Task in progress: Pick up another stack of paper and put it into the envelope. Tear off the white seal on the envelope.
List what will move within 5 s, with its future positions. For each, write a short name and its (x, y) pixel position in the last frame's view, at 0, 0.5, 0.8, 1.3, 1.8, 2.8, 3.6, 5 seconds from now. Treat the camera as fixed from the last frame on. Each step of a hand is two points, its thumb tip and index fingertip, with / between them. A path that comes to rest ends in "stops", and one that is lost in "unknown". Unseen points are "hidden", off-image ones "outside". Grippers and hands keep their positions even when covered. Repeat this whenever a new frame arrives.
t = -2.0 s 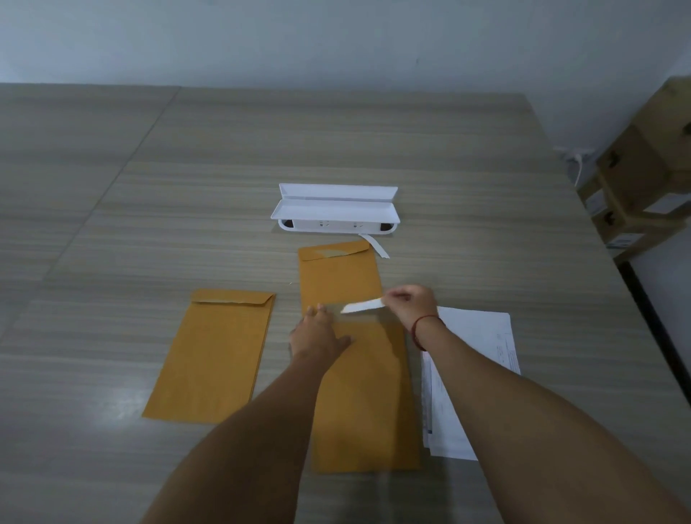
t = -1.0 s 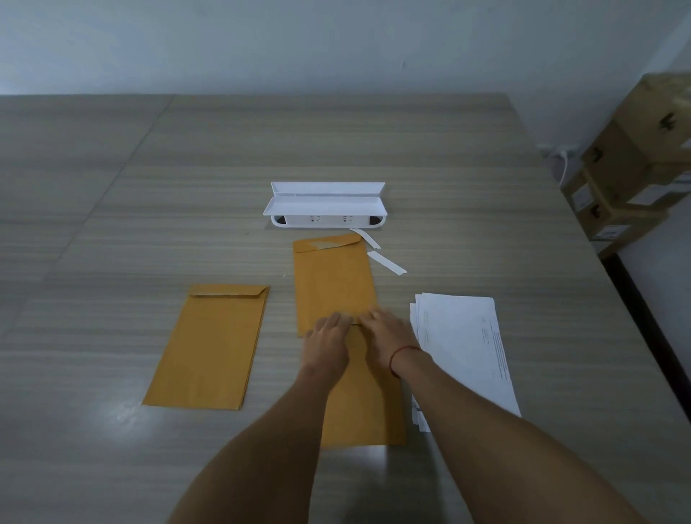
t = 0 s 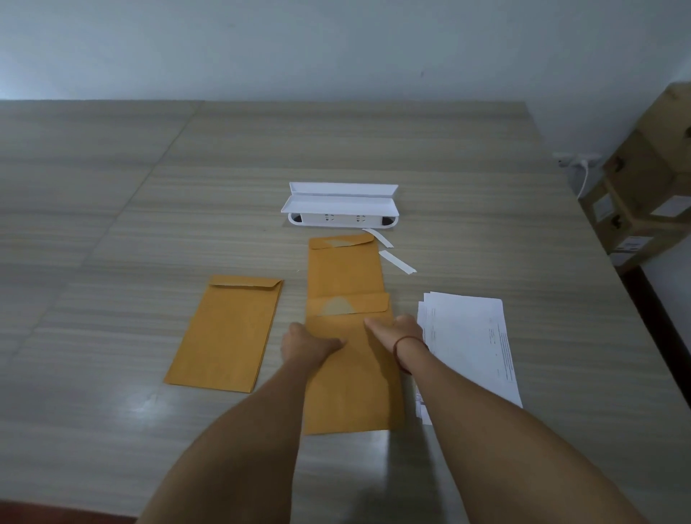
brown paper envelope: (352, 361) (350, 294) (343, 290) (337, 290) (336, 277) stops
brown paper envelope: (228, 332) (228, 332) (228, 332) (228, 332) (227, 335) (255, 338) (262, 335) (348, 371)
left hand: (350, 340)/(312, 336) (342, 263)/(310, 255) (328, 262)/(306, 246) (319, 262)/(303, 251) (261, 289)/(241, 290) (211, 324)/(198, 318) (221, 302)/(207, 314) (338, 331)/(321, 300)
right hand: (365, 319)/(387, 328) (373, 248)/(384, 253) (355, 256)/(363, 254) (345, 261)/(363, 247) (298, 288)/(312, 288) (255, 326)/(284, 318) (282, 318)/(279, 307) (376, 333)/(377, 300)

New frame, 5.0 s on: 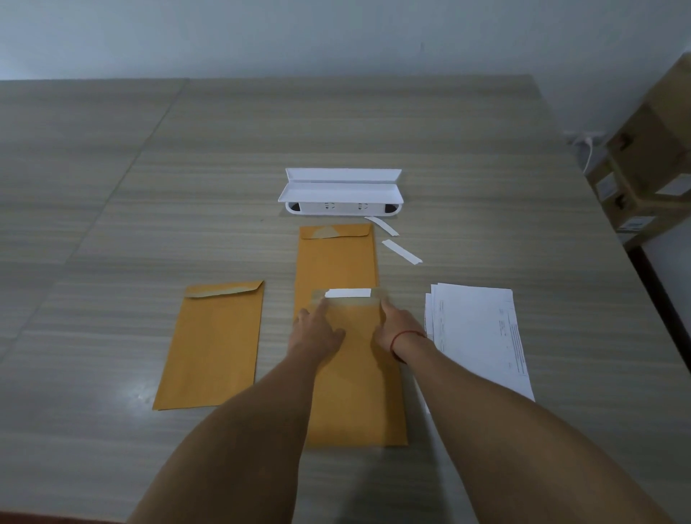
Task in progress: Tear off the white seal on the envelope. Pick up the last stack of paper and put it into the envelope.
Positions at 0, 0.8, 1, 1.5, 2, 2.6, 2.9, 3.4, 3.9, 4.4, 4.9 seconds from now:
stack of white papers: (478, 340) (462, 348) (461, 351) (457, 349) (457, 351) (454, 345) (454, 341) (460, 343) (478, 355) (461, 342) (416, 318)
left hand: (343, 328)/(324, 295) (458, 343)/(439, 345) (459, 351)/(440, 345) (457, 342)/(433, 327) (455, 346)/(436, 329) (441, 331)/(435, 320) (442, 331)/(434, 316) (433, 324)/(428, 322) (448, 351)/(425, 347) (423, 325)/(434, 341) (405, 311)/(409, 306)
right hand: (383, 329)/(383, 293) (491, 355)/(521, 347) (487, 358)/(523, 347) (479, 354)/(510, 353) (478, 361)/(507, 359) (484, 348)/(511, 348) (498, 338)/(508, 335) (512, 354)/(512, 338) (537, 367)/(538, 352) (519, 353)/(516, 336) (459, 323)/(449, 307)

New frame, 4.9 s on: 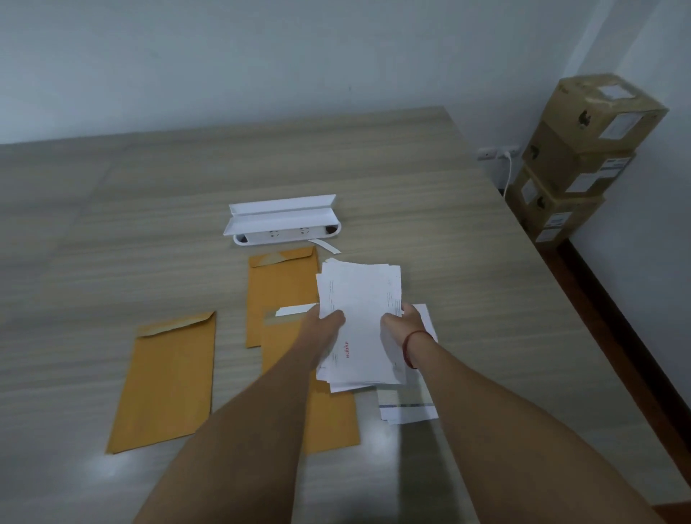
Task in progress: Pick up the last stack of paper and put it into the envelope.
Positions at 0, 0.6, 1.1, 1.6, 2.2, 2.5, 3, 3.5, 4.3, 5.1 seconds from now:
brown paper envelope: (310, 384) (310, 384) (310, 384) (302, 378) stops
stack of white papers: (361, 324) (300, 298) (300, 301) (325, 253) (321, 250) (311, 270) (300, 283) (295, 283) (299, 288) (297, 301)
left hand: (341, 316)/(345, 312) (286, 297)/(286, 300) (282, 306)/(290, 300) (270, 312)/(273, 306) (298, 344)/(291, 322) (295, 328)/(291, 319) (296, 314)/(295, 315) (291, 315)/(292, 316) stops
right hand: (390, 320)/(382, 308) (323, 298)/(318, 290) (319, 300)/(316, 293) (339, 269)/(342, 266) (332, 271)/(336, 267) (332, 281)/(331, 277) (317, 295)/(321, 294) (317, 282)/(320, 277) (319, 289)/(323, 282) (316, 299)/(323, 286)

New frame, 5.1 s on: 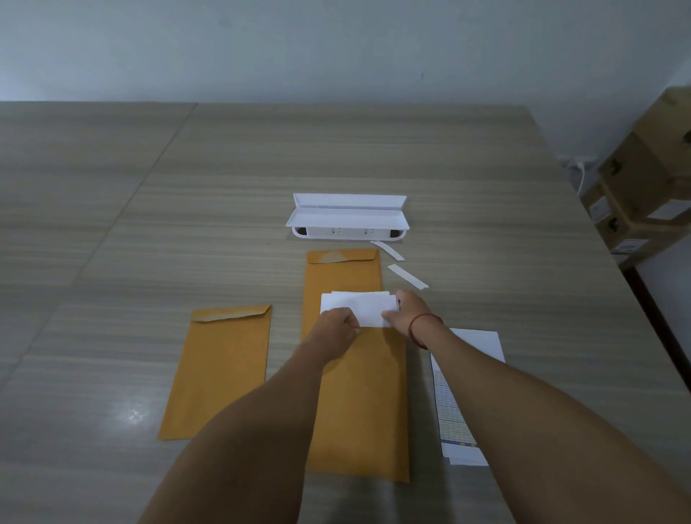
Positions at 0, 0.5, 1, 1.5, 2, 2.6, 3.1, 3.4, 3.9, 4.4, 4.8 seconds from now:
brown paper envelope: (361, 400) (359, 403) (365, 397) (357, 393) (367, 396) (368, 401) (368, 401) (367, 401) (361, 404) (362, 401) (371, 409)
white seal backing strip: (358, 313) (358, 313) (358, 313) (358, 313) (363, 317) (353, 320) (354, 319) (354, 320) (362, 318) (427, 279) (427, 279)
left hand: (353, 327)/(353, 327) (353, 330)/(354, 331) (356, 326)/(356, 329) (352, 323)/(352, 323) (355, 334)/(349, 318) (351, 345)/(327, 308) (350, 344)/(325, 307) (350, 345)/(326, 307) (351, 349)/(326, 311) (352, 347)/(336, 305) (349, 358)/(355, 338)
right hand: (382, 311)/(388, 297) (387, 302)/(377, 296) (388, 311)/(369, 309) (378, 329)/(369, 326) (383, 330)/(376, 324) (372, 321)/(375, 318) (370, 316)/(378, 314) (372, 315)/(376, 313) (380, 318)/(377, 313) (406, 313)/(405, 297) (390, 351)/(372, 337)

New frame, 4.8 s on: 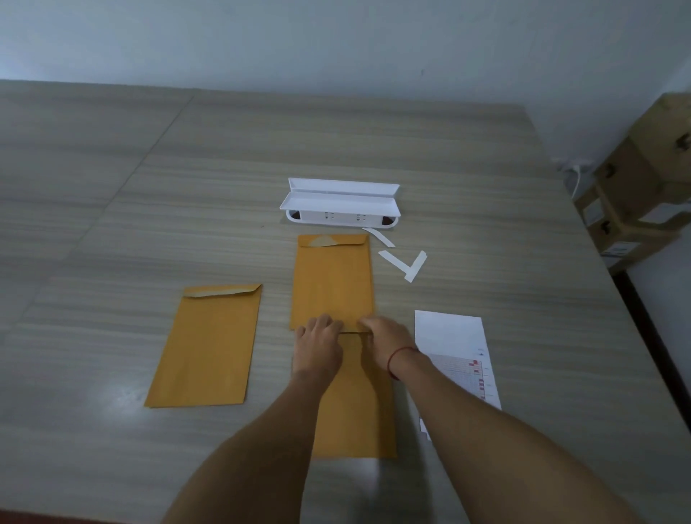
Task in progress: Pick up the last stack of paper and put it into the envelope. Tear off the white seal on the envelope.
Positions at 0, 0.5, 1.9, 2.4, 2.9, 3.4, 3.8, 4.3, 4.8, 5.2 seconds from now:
brown paper envelope: (354, 389) (344, 391) (335, 283) (330, 278) (324, 276) stops
brown paper envelope: (207, 345) (207, 345) (207, 345) (207, 345) (226, 344) (216, 355) (254, 337) (346, 395) (346, 386) (343, 383)
left hand: (334, 337)/(341, 318) (323, 356)/(304, 331) (325, 269)/(306, 252) (285, 272)/(263, 264) (192, 330)/(170, 326) (194, 332)/(171, 339) (238, 309)/(209, 310) (330, 364)/(289, 347) (340, 356)/(318, 309) (343, 349)/(323, 305)
right hand: (374, 332)/(358, 318) (379, 365)/(379, 328) (350, 266)/(357, 254) (321, 276)/(329, 256) (234, 326)/(246, 324) (231, 334)/(246, 334) (284, 321)/(290, 318) (390, 367)/(387, 364) (376, 358)/(373, 313) (375, 349)/(373, 309)

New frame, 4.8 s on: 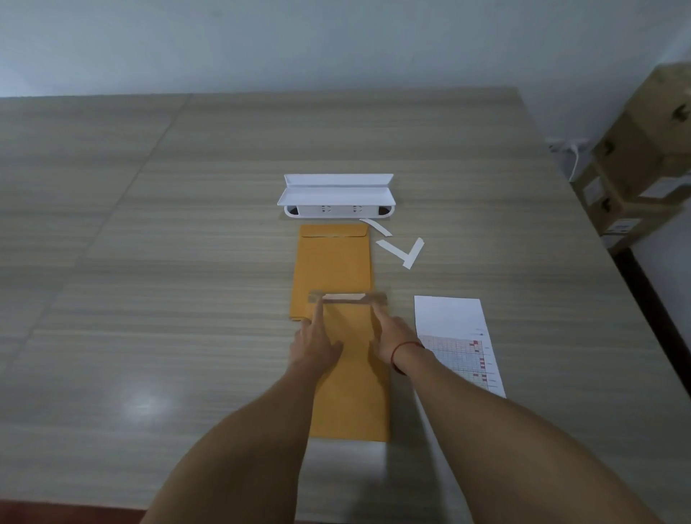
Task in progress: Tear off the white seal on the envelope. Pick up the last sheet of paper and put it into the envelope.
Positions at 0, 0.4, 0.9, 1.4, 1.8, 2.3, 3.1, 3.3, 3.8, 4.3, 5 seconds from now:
brown paper envelope: (350, 367) (346, 364) (357, 361) (357, 361) (357, 361) (357, 361) (339, 353) (342, 354) (342, 356) (336, 355) (332, 356)
sheet with colored table: (459, 347) (459, 347) (447, 354) (454, 357) (427, 322) (352, 287) (372, 242) (365, 250) (357, 264) (348, 272) (346, 284)
left hand: (343, 342)/(319, 297) (346, 335)/(324, 294) (423, 334)/(401, 336) (439, 349)/(427, 351) (420, 308)/(418, 309) (338, 274)/(335, 278) (340, 327)/(332, 305) (341, 318)/(335, 303) (338, 299)/(336, 301) (333, 296)/(333, 299) (331, 297)/(331, 299)
right hand: (378, 341)/(373, 299) (377, 333)/(373, 295) (464, 332)/(479, 322) (469, 359)/(479, 363) (446, 320)/(446, 317) (376, 295)/(371, 291) (382, 263)/(384, 257) (380, 270)/(380, 263) (376, 282)/(373, 279) (368, 290)/(371, 285) (373, 260)/(361, 252)

